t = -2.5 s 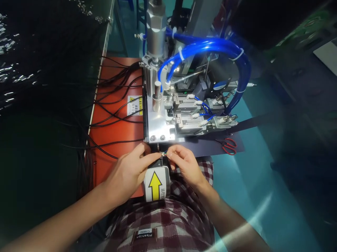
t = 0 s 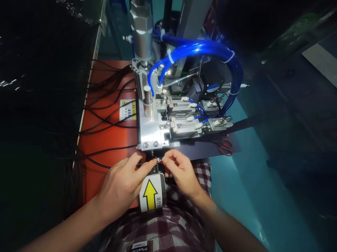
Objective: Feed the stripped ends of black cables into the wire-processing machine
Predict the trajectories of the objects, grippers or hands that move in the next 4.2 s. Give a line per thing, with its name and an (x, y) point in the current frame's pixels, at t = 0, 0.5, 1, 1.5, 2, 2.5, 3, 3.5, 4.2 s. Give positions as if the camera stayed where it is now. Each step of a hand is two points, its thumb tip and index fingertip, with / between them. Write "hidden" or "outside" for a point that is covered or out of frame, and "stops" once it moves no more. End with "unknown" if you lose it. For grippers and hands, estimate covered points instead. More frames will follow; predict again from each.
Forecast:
left hand: (145, 168)/(155, 160) (145, 169)/(155, 160) (146, 167)/(155, 160) (148, 169)/(154, 162) (148, 169)/(154, 162) (148, 169)/(154, 162) (147, 169)/(152, 166) stops
right hand: (163, 158)/(165, 163) (164, 158)/(165, 163) (164, 159)/(165, 163) (166, 158)/(165, 160) (166, 158)/(165, 161) (163, 161)/(163, 163) (158, 158)/(159, 159) (159, 157)/(158, 163) (165, 156)/(165, 163)

